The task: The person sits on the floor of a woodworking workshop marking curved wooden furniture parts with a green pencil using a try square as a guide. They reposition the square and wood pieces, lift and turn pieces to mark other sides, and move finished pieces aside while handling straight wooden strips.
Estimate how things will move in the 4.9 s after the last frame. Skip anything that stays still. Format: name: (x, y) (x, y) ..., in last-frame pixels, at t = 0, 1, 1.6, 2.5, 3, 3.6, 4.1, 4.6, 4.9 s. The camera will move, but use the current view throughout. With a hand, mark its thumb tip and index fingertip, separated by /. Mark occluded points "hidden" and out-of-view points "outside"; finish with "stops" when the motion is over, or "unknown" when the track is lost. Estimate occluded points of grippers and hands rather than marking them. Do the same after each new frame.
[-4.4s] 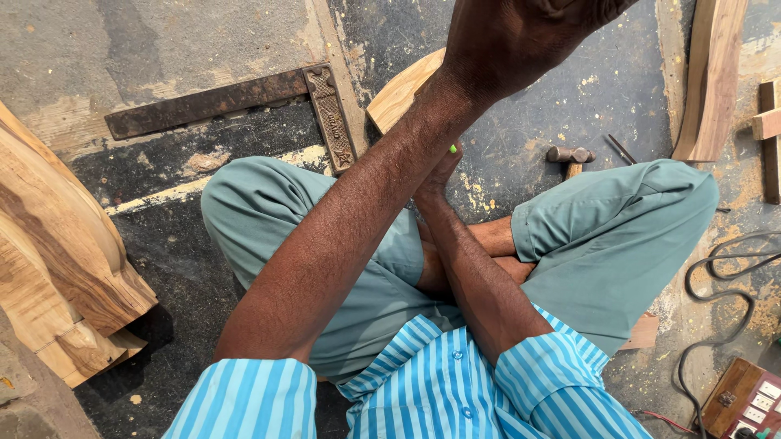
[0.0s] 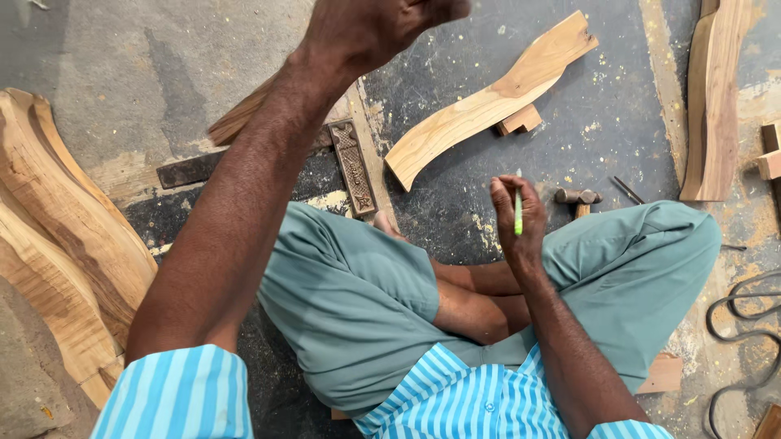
curved wooden furniture leg: (494, 102) (416, 83) (410, 69) (402, 85) (403, 86) (406, 87) stops
metal try square: (320, 138) (320, 138) (399, 101) (382, 132) (383, 133) (383, 132) (380, 129) stops
green pencil: (519, 207) (457, 221) (463, 205) (438, 217) (436, 218) (436, 218) (484, 182) (455, 157) (462, 165)
right hand: (490, 187)/(497, 176) (436, 225)/(446, 212) (429, 221)/(460, 176) (419, 217)/(432, 195) (417, 218)/(430, 197) (418, 217)/(431, 196) (464, 173)/(458, 159) (441, 154)/(439, 143) (448, 163)/(444, 152)

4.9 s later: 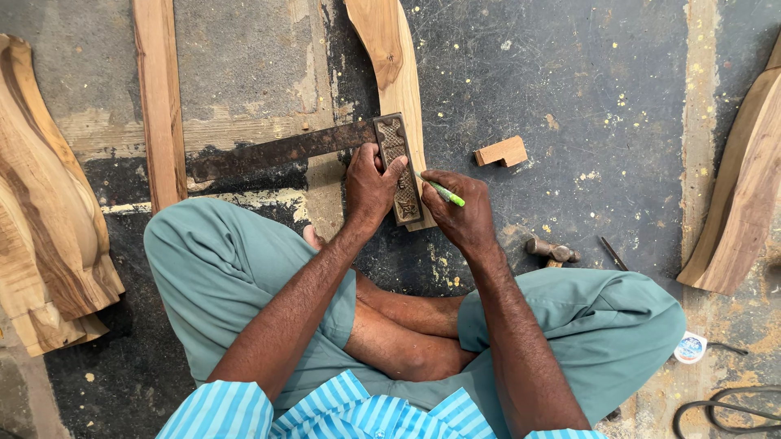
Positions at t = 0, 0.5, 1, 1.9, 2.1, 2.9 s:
green pencil: (442, 191) (436, 138) (432, 214) (416, 221) (416, 220) (428, 217)
right hand: (426, 186)/(426, 173) (423, 150)/(423, 145) (407, 217)/(432, 189) (397, 223)/(416, 200) (397, 222)/(416, 200) (415, 213)/(429, 194)

